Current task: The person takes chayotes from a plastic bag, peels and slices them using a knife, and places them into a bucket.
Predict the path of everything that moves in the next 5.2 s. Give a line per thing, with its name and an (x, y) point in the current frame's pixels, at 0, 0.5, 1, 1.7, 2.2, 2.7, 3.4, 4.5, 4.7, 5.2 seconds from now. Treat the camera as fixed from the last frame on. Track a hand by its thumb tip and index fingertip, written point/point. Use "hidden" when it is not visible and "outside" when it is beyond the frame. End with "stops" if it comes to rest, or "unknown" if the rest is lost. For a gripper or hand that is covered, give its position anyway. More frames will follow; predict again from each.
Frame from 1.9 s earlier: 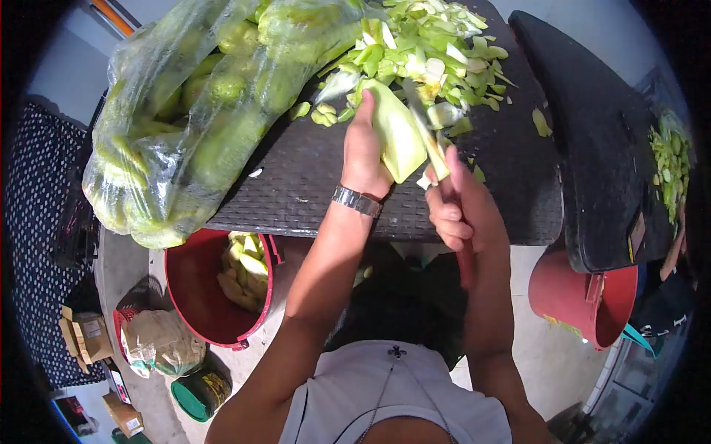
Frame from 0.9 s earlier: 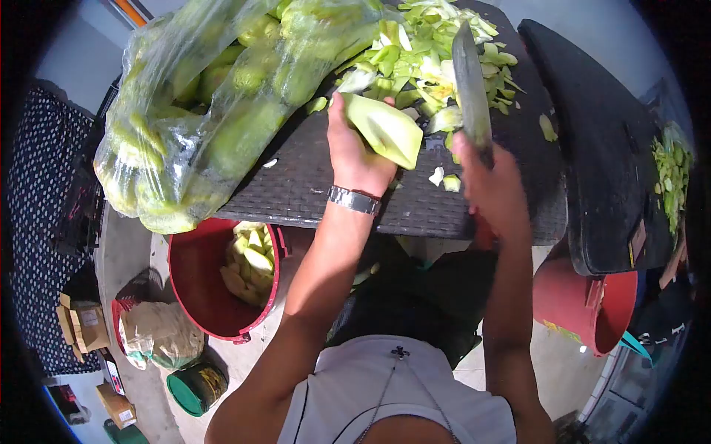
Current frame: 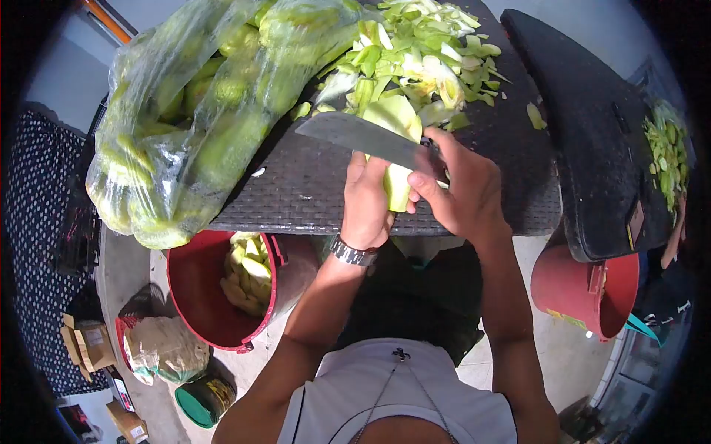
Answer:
kitchen knife with red handle: (384, 144) (375, 141) (373, 144) (375, 153) (377, 156) (381, 162) (410, 138) (478, 98) (463, 115) (461, 138)
pale peeled chayote piece: (394, 153) (390, 157) (390, 158) (392, 150) (397, 152) (400, 154) (373, 151) (222, 270) hidden hidden
left hand: (383, 146)/(397, 145) (386, 153)/(393, 147) (385, 155)/(404, 152) (386, 153)/(397, 150) (392, 156)/(410, 157) (388, 156)/(415, 159) (366, 149)/(387, 154) (219, 283)/(209, 263) (184, 217)/(188, 194) (219, 94)/(225, 79)
right hand: (408, 174)/(432, 134) (405, 169)/(423, 135) (404, 170)/(422, 136) (408, 178)/(424, 143) (411, 174)/(428, 138) (413, 178)/(431, 140) (434, 161)/(456, 132) (490, 119)/(510, 128) (471, 142)/(500, 140) (467, 166)/(500, 154)

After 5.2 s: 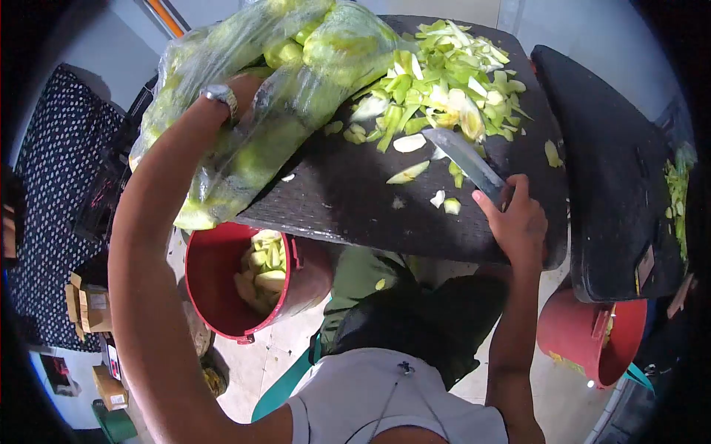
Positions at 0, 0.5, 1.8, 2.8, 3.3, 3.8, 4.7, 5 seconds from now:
kitchen knife with red handle: (475, 169) (483, 163) (443, 102) (402, 189) (401, 188) (401, 149) (389, 188) (429, 125)
whole green chayote: hidden (249, 23) (409, 152) (418, 187) (419, 185) (406, 185) (407, 168) (401, 176)
left hand: (262, 101)/(269, 88) (259, 45)/(253, 26) (414, 113)/(418, 117) (427, 213)/(426, 158) (429, 215)/(422, 149) (417, 212)/(406, 146) (419, 214)/(414, 166) (420, 212)/(401, 149)
right hand: (478, 196)/(511, 187) (484, 190)/(513, 191) (463, 103)/(470, 119) (426, 214)/(450, 142) (431, 214)/(457, 145) (430, 174)/(441, 130) (427, 209)/(455, 183) (459, 148)/(474, 163)

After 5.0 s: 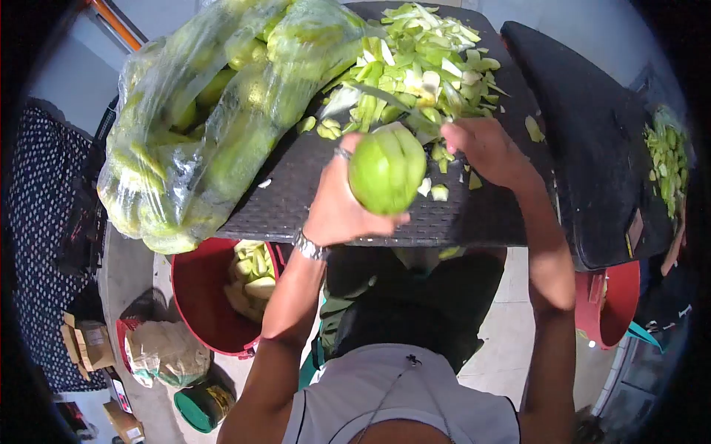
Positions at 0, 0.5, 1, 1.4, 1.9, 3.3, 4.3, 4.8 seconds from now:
kitchen knife with red handle: (409, 112) (358, 179) (421, 97) (428, 103) (359, 177) (432, 104) (394, 174) (422, 111)
whole green chayote: (387, 170) (377, 160) (373, 178) (335, 157) (372, 182) (372, 168) (389, 184) (384, 171)
left hand: (411, 206)/(384, 141) (382, 175)/(379, 141) (395, 205)/(381, 163) (286, 143)/(342, 114) (325, 164)/(381, 161) (376, 174)/(366, 143) (409, 209)/(388, 149) (406, 204)/(380, 143)
right hand: (444, 134)/(458, 147) (391, 202)/(425, 159) (439, 139)/(456, 129) (453, 122)/(459, 154) (387, 206)/(430, 185) (459, 140)/(461, 166) (424, 193)/(448, 175) (439, 141)/(449, 168)

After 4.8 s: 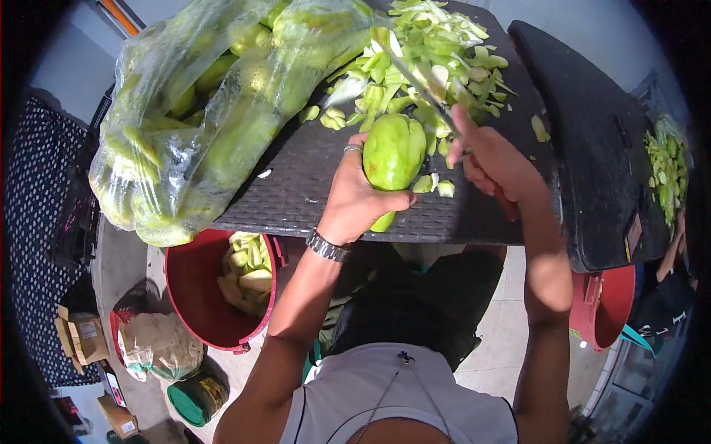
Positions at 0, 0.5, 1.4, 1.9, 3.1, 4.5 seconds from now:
kitchen knife with red handle: (433, 104) (392, 131) (426, 95) (397, 169) (463, 101) (541, 82)
whole green chayote: (392, 164) (384, 163) (377, 162) (379, 165) (378, 162) (374, 167)
left hand: (415, 199)/(388, 134) (397, 198)/(378, 138) (398, 189)/(381, 131) (406, 194)/(369, 137) (403, 185)/(375, 131) (342, 140)/(387, 131)
right hand: (449, 136)/(458, 164) (435, 157)/(427, 136) (447, 128)/(466, 142) (431, 188)/(462, 166) (466, 118)/(478, 148) (548, 105)/(496, 122)

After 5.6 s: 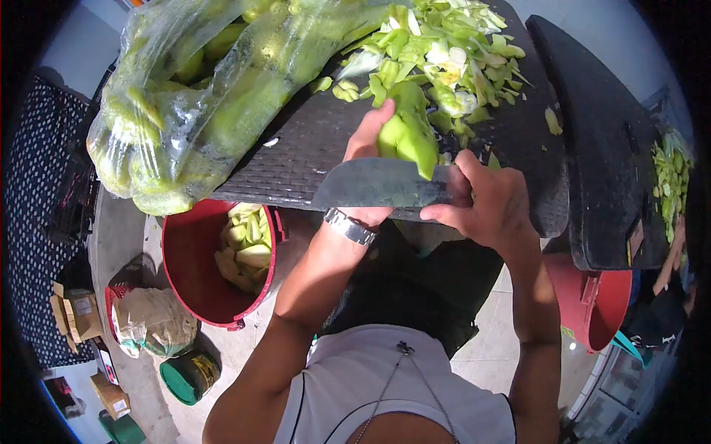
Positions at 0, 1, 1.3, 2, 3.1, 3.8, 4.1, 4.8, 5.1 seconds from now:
kitchen knife with red handle: (398, 185) (400, 155) (419, 134) (433, 78) (406, 145) (404, 146) (431, 114) (379, 170) (376, 165)
whole green chayote: (407, 139) (409, 149) (407, 157) (393, 114) (406, 125) (412, 134) (413, 143) (401, 125) (398, 126)
left hand: (379, 102)/(413, 106) (377, 111)/(417, 115) (374, 122)/(417, 125) (360, 80)/(404, 84) (381, 90)/(416, 95) (389, 102)/(414, 104) (385, 108)/(421, 114) (372, 99)/(411, 106) (366, 109)/(400, 111)
right hand: (425, 215)/(467, 186) (426, 187)/(455, 161) (440, 163)/(466, 140) (452, 117)/(478, 116) (434, 175)/(468, 156) (434, 172)/(465, 155) (453, 142)/(479, 134) (407, 204)/(442, 171) (409, 198)/(445, 167)

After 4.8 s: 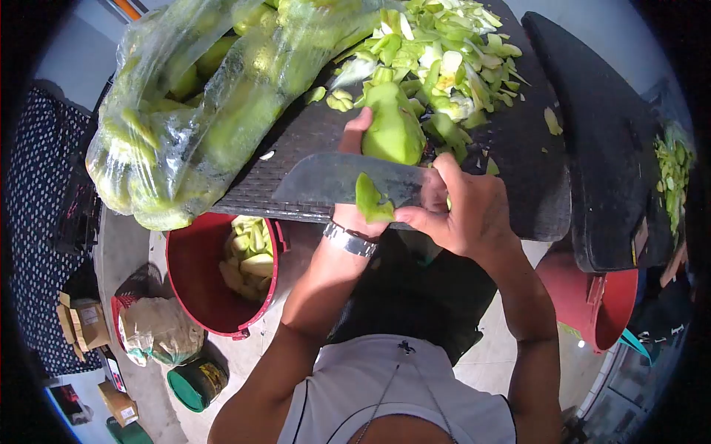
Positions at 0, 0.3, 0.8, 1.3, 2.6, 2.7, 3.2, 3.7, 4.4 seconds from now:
kitchen knife with red handle: (372, 183) (369, 178) (384, 187) (417, 123) (456, 83) (409, 102) (386, 131) (386, 149) (460, 65)
whole green chayote: (393, 135) (390, 137) (401, 137) (399, 153) (372, 129) (375, 130) (379, 132) (384, 135) (386, 135)
left hand: (362, 111)/(403, 115) (357, 121)/(392, 121) (372, 120)/(408, 120) (372, 128)/(404, 131) (337, 107)/(370, 98) (343, 104)/(377, 99) (346, 122)/(373, 109) (337, 132)/(370, 114) (341, 118)/(391, 109)
right hand: (401, 217)/(437, 181) (403, 211)/(440, 177) (414, 213)/(448, 185) (438, 161)/(467, 150) (458, 113)/(468, 120) (429, 146)/(450, 139) (407, 181)/(449, 161) (413, 187)/(452, 170) (474, 85)/(491, 117)

